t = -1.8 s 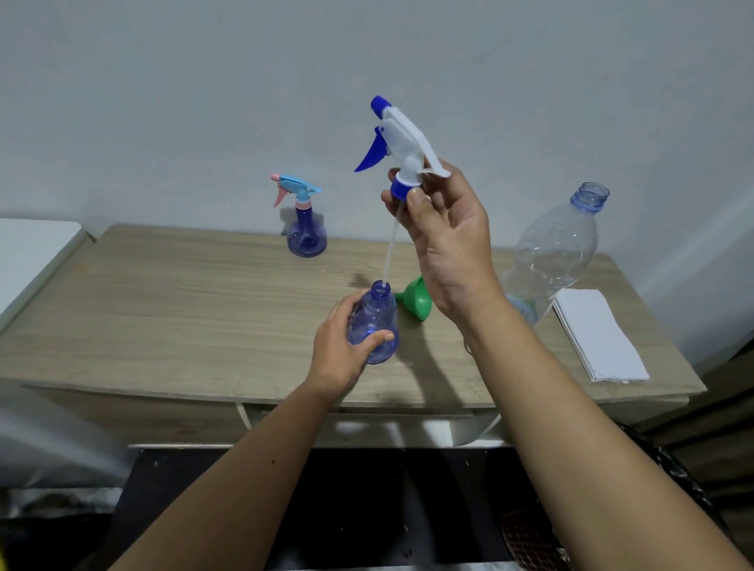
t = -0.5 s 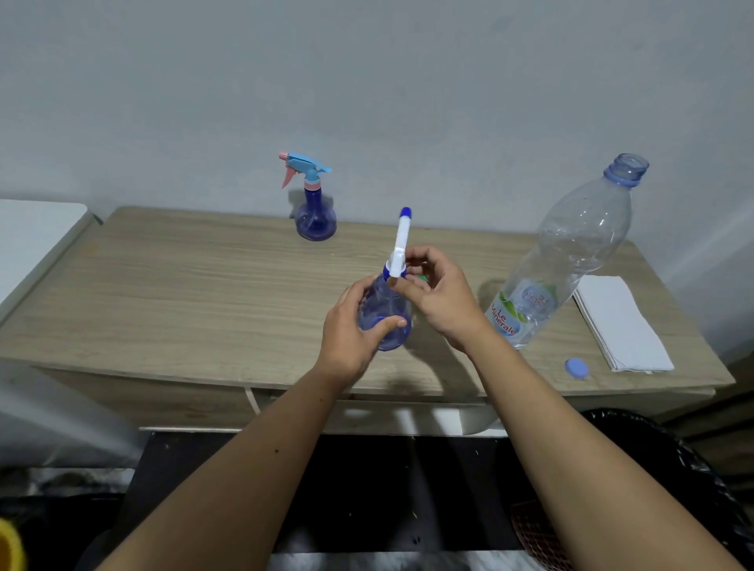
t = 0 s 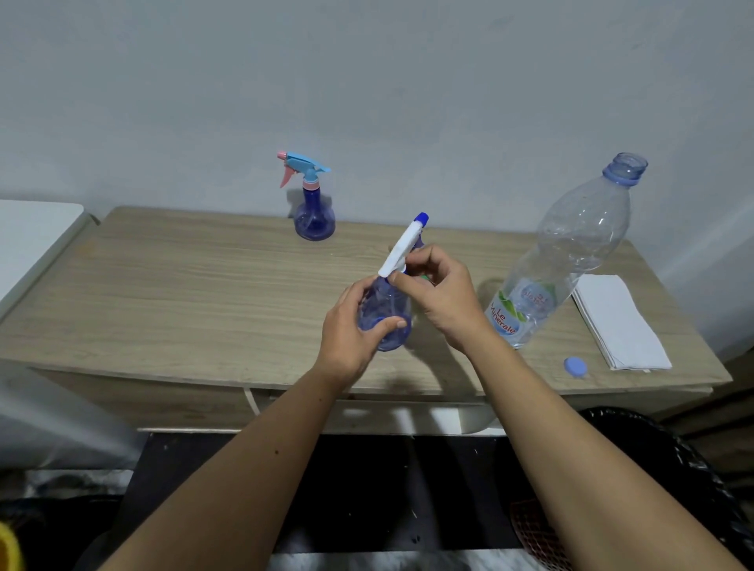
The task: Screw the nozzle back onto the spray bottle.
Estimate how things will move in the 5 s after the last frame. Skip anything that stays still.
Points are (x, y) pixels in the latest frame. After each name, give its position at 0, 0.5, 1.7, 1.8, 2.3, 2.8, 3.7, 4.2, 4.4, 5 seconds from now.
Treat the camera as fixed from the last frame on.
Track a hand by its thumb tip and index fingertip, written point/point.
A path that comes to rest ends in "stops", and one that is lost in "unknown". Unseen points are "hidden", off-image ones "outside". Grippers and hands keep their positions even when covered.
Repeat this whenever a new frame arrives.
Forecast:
white and blue spray nozzle: (403, 246) (404, 245) (404, 245) (403, 245) (405, 246) (405, 247) (399, 248) (363, 253) (328, 282) (326, 292)
tall blue spray bottle: (385, 313) (385, 313) (385, 313) (386, 313) (386, 314) (385, 314) (373, 320) (373, 355) (369, 380) (365, 386)
left hand: (402, 319)/(381, 279) (402, 319)/(381, 281) (403, 320)/(380, 282) (402, 320)/(381, 283) (400, 323)/(380, 284) (395, 326)/(379, 280) (290, 322)/(259, 291) stops
right hand: (395, 283)/(406, 273) (390, 285)/(407, 268) (389, 279)/(402, 263) (392, 280)/(394, 262) (392, 280)/(398, 265) (382, 277)/(426, 251) (378, 271)/(400, 248) (349, 269)/(360, 268) (320, 294)/(329, 307) (315, 296)/(335, 327)

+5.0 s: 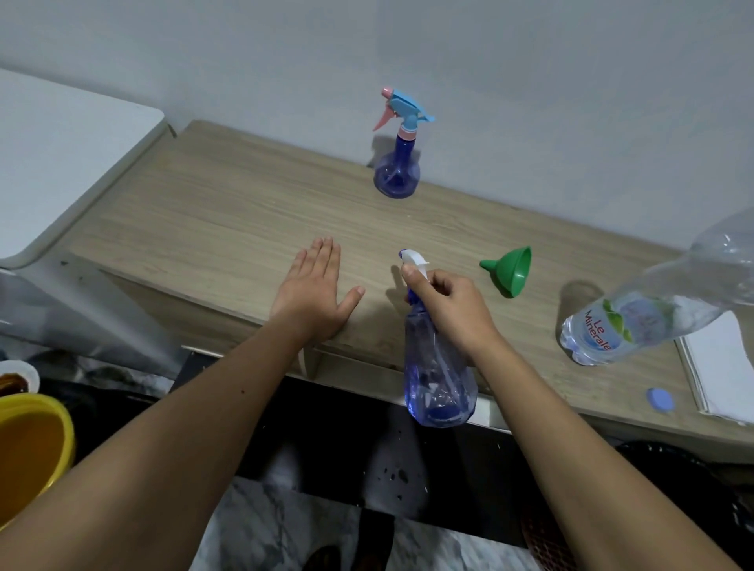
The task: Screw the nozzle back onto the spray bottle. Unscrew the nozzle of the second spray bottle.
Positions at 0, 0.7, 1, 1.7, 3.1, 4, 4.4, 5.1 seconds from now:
white and blue spray nozzle: (413, 261) (419, 261) (431, 249) (501, 216) (499, 112) stops
tall blue spray bottle: (437, 371) (441, 371) (445, 362) (474, 294) (472, 182) stops
left hand: (358, 287)/(331, 244) (357, 287)/(331, 244) (358, 286)/(331, 243) (452, 335)/(431, 273) (473, 214)/(454, 174) (465, 226)/(436, 185) (405, 203)/(374, 167) (398, 192)/(381, 155)
right hand: (405, 263)/(411, 300) (406, 267)/(414, 291) (418, 263)/(425, 280) (509, 227)/(491, 225) (497, 137)/(503, 130) (495, 161)/(516, 145) (424, 168)/(438, 154) (403, 140)/(412, 127)

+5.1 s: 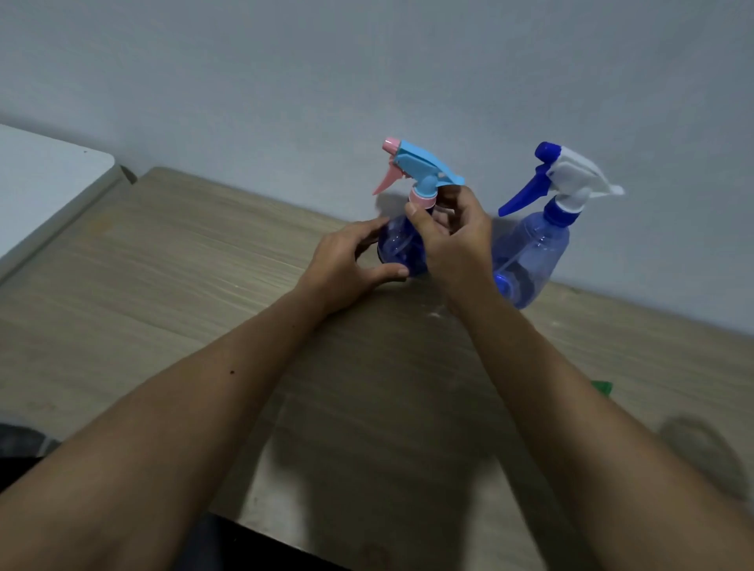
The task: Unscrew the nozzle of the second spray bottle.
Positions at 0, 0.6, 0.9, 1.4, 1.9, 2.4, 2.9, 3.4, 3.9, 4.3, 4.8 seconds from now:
pink and light blue spray nozzle: (421, 167) (439, 237) (493, 349) (635, 548) outside outside outside outside outside outside hidden
round dark blue spray bottle: (403, 245) (414, 318) (447, 416) (527, 539) (525, 544) (515, 523) (513, 518) (509, 512) (510, 516) (517, 516) (523, 521)
left hand: (409, 274)/(388, 217) (417, 354)/(391, 284) (458, 480)/(421, 375) outside/(494, 485) outside/(491, 488) outside/(498, 494) outside/(492, 487) outside/(488, 481) outside/(492, 483) outside/(493, 484) outside/(501, 491)
right hand: (416, 207)/(431, 186) (427, 278)/(442, 256) (467, 385)/(482, 351) (575, 551)/(591, 498) (572, 568)/(600, 530) (597, 568)/(600, 542) outside/(609, 534) outside/(613, 538) outside/(616, 539) outside/(684, 541) outside

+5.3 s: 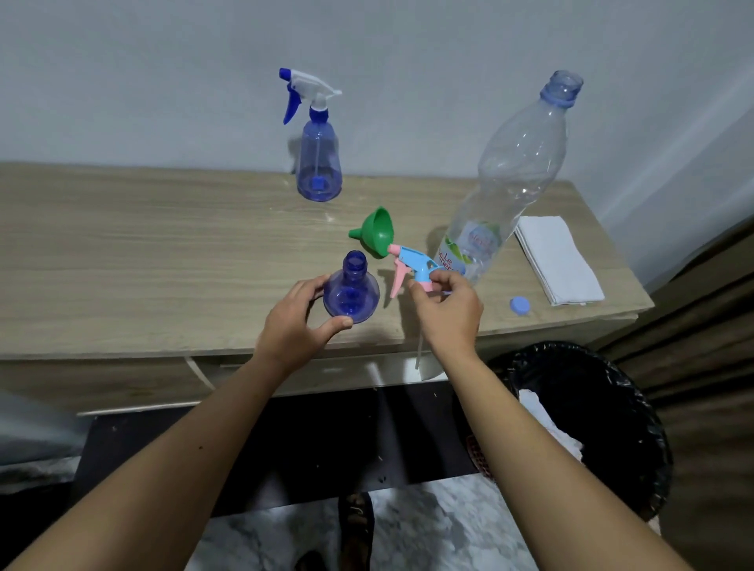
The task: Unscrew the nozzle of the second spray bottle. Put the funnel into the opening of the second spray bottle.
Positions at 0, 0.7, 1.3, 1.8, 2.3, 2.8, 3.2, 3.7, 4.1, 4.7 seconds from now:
pink and light blue spray nozzle: (415, 264) (402, 285) stops
green plastic funnel: (376, 232) (376, 232) (372, 226) (362, 221) (379, 218) (358, 237) stops
right hand: (412, 281)/(427, 278) (400, 298)/(417, 292) (368, 247)/(382, 234) (380, 234)/(381, 229) (402, 244)/(397, 233) (380, 257)/(372, 249) (381, 270)/(376, 255) (449, 246)/(472, 227) (444, 230)/(523, 206) (457, 218)/(524, 192)

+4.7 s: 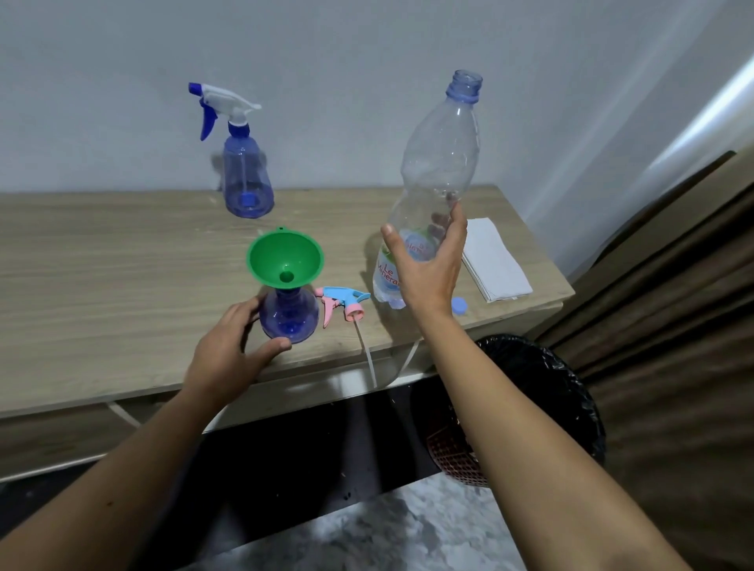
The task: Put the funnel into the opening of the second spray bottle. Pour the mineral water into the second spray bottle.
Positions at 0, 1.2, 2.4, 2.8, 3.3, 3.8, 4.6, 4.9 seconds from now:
large clear mineral water bottle: (429, 192) (418, 298) (446, 320) (445, 323) (439, 332) (412, 307) (419, 201) (417, 193)
right hand: (385, 229)/(446, 200) (405, 327)/(412, 251) (434, 345)/(433, 258) (433, 350)/(431, 260) (422, 354)/(426, 266) (397, 334)/(424, 251) (392, 237)/(439, 194) (392, 230)/(437, 185)

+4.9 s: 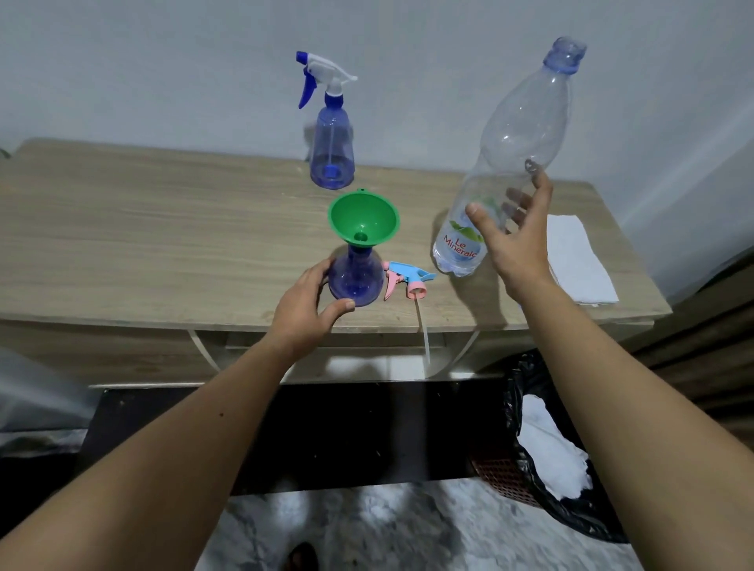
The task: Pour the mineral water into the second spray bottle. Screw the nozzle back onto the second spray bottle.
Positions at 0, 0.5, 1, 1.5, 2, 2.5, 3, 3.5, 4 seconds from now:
green plastic funnel: (364, 219) (364, 219) (364, 219) (367, 196) (371, 204) (389, 214) (387, 225) stops
left hand: (353, 303)/(334, 260) (354, 301)/(334, 259) (359, 298)/(338, 255) (356, 287)/(335, 246) (355, 302)/(336, 259) stops
right hand: (470, 207)/(526, 166) (481, 214)/(540, 188) (402, 251)/(408, 224) (383, 224)/(382, 215) (390, 227)/(387, 220) (402, 224)/(404, 218) (401, 233)/(403, 228) (396, 241)/(404, 233) (402, 281)/(424, 281)

